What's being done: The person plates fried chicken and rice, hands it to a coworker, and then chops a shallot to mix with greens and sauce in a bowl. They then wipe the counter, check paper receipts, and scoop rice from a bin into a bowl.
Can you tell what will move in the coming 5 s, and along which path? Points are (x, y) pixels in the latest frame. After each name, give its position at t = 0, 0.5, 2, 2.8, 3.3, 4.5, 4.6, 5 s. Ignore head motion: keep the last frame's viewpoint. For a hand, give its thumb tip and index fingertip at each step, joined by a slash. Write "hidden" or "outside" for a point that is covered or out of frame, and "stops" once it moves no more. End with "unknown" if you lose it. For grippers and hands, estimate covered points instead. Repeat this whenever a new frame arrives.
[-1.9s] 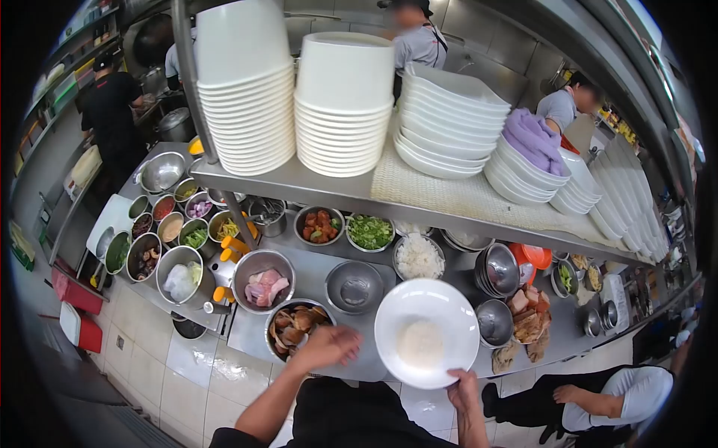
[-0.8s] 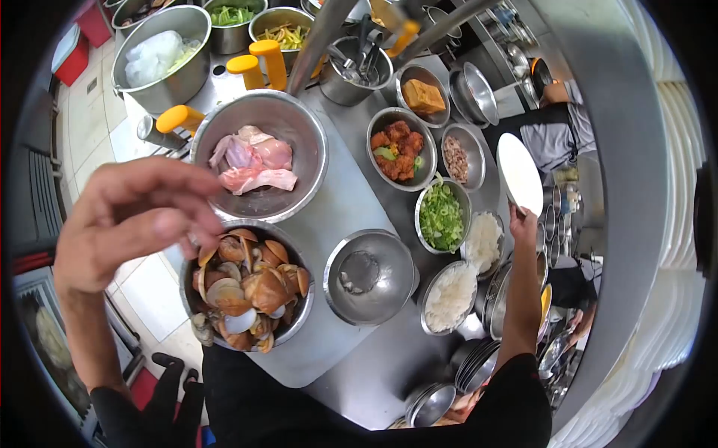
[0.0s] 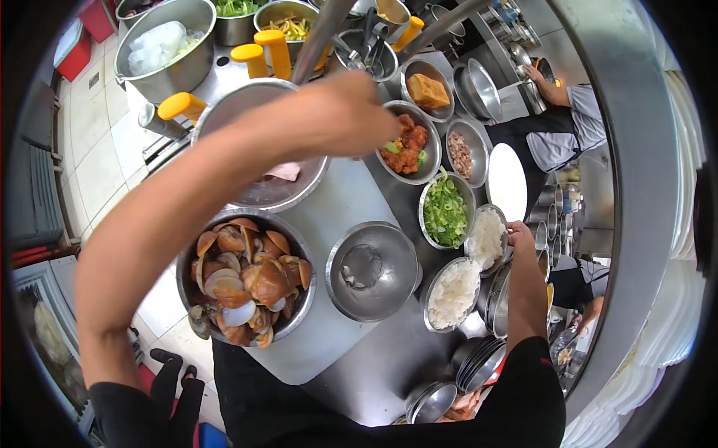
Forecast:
steel bowl of fried chicken: (408, 143) (408, 144) (192, 205) (369, 163) (398, 147) (407, 153) stops
stacked steel bowls with sliced raw meat: (479, 90) (479, 90) (462, 75) (517, 102) (521, 255) outside outside (104, 171)
steel bowl with an orange food block: (427, 91) (427, 91) (427, 91) (427, 91) (427, 91) (455, 107) (434, 123) outside
left hand: (386, 126)/(361, 130) (391, 124)/(385, 129) (102, 205)/(113, 191) (316, 112)/(300, 125) (401, 116)/(388, 109) (447, 98)/(437, 107) (389, 100)/(377, 114) outside
right hand: (501, 221)/(494, 220) (518, 211)/(526, 212) (470, 87)/(462, 88) (551, 124)/(540, 116) (553, 292)/(545, 272) outside outside (92, 293)/(132, 263)

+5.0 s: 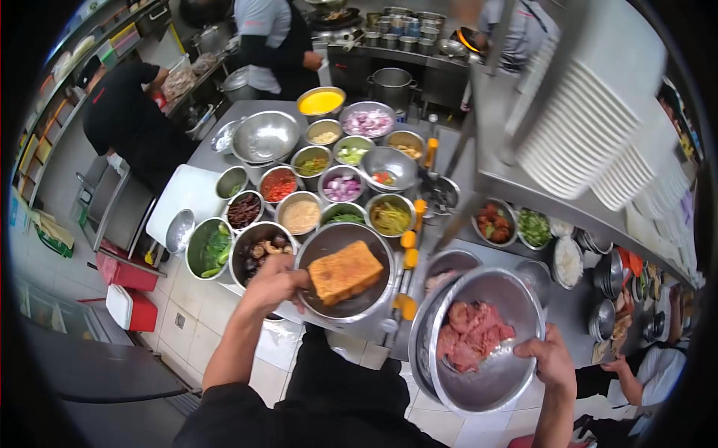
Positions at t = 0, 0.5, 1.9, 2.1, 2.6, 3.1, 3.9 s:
stacked steel bowls with sliced raw meat: (482, 339) (253, 103) (259, 95) (259, 95) hidden hidden hidden
steel bowl with an orange food block: (344, 272) (175, 165) (207, 135) (207, 135) (207, 135) (207, 135) hidden
left hand: (308, 276)/(316, 276) (165, 179)/(171, 181) (185, 132)/(186, 135) (204, 122)/(210, 119) (498, 288)/(495, 279) (501, 179)/(489, 173) (487, 181)/(477, 182)
right hand: (521, 347)/(515, 339) (271, 108)/(269, 111) (249, 101)/(256, 102) (254, 162)/(270, 165) (501, 396)/(503, 398) (499, 444)/(496, 447) (528, 385)/(524, 389)

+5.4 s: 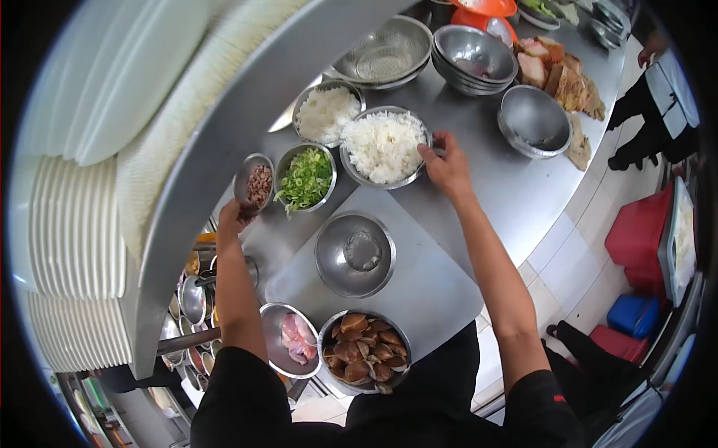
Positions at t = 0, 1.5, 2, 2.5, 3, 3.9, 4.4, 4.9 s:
small steel bowl of diced meat: (255, 184) hidden (232, 229) stops
larger steel bowl of white rice: (385, 147) (338, 167) (288, 184) stops
empty steel bowl: (355, 254) (355, 254) (355, 254) (353, 254) (398, 233) hidden hidden hidden
steel bowl of raw chicken: (291, 340) (291, 340) (291, 340) (287, 339) (276, 352) outside outside outside
left hand: (247, 197)/(250, 198) (234, 231)/(236, 221) (222, 269)/(230, 260) (287, 364)/(283, 368) (276, 381)/(257, 378) outside outside outside
right hand: (422, 143)/(436, 133) (375, 144)/(370, 146) (318, 171)/(326, 164) (378, 251)/(378, 236) (418, 241)/(431, 213) outside outside outside

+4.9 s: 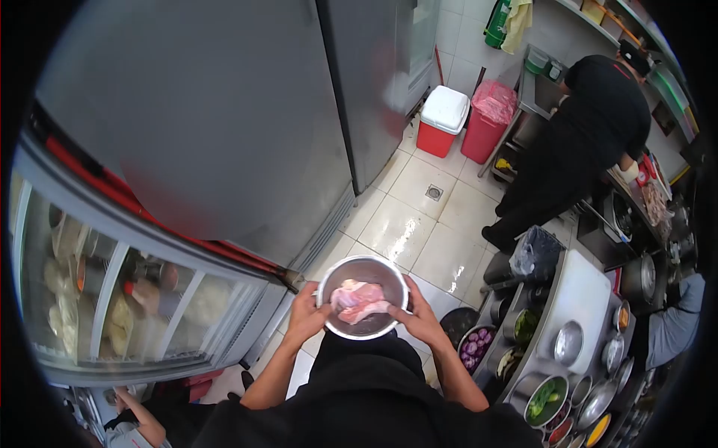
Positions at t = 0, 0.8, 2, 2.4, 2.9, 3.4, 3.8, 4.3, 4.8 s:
steel bowl of raw chicken: (362, 297) (375, 194) hidden hidden hidden hidden hidden hidden hidden
left hand: (330, 303)/(328, 286) (349, 197)/(357, 188) (464, 391)/(463, 391) (481, 382)/(477, 385) (399, 424)/(397, 417) outside outside outside unknown
right hand: (393, 304)/(403, 274) (410, 211)/(432, 171) (299, 402)/(297, 397) (287, 407)/(287, 402) outside outside unknown

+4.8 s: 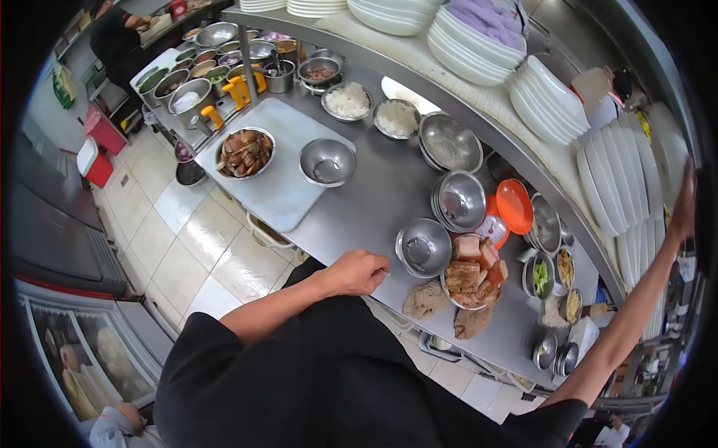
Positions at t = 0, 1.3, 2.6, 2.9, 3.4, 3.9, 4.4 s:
larger steel bowl of white rice: (347, 101) (348, 103) (309, 113) (311, 109) stops
plain white oval plate: (669, 157) (271, 95) (304, 117) (310, 112) (310, 118) stops
left hand: (380, 272)/(384, 268) (258, 90)/(259, 98) (283, 113)/(282, 126) (280, 112)/(279, 121) (265, 86)/(265, 86) (316, 183)/(310, 187) (298, 164)/(299, 169)

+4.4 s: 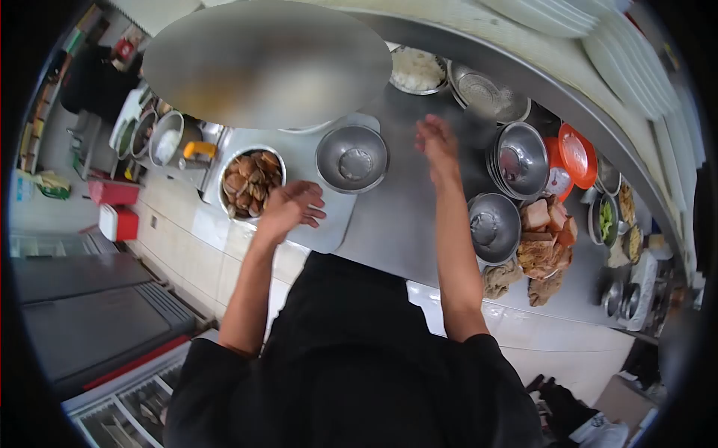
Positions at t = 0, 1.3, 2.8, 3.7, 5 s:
white oval plate with a rice mound: (389, 33) (389, 33) (389, 33) (389, 33) (422, 46)
smaller steel bowl of white rice: (417, 69) (417, 69) (406, 56) (402, 86) (402, 86)
plain white oval plate: hidden hidden (376, 111) (398, 91) (398, 91)
left hand: (316, 189)/(320, 189) (455, 282)/(454, 272) (360, 104)/(348, 111) (241, 190)/(248, 191) (257, 145)/(258, 140)

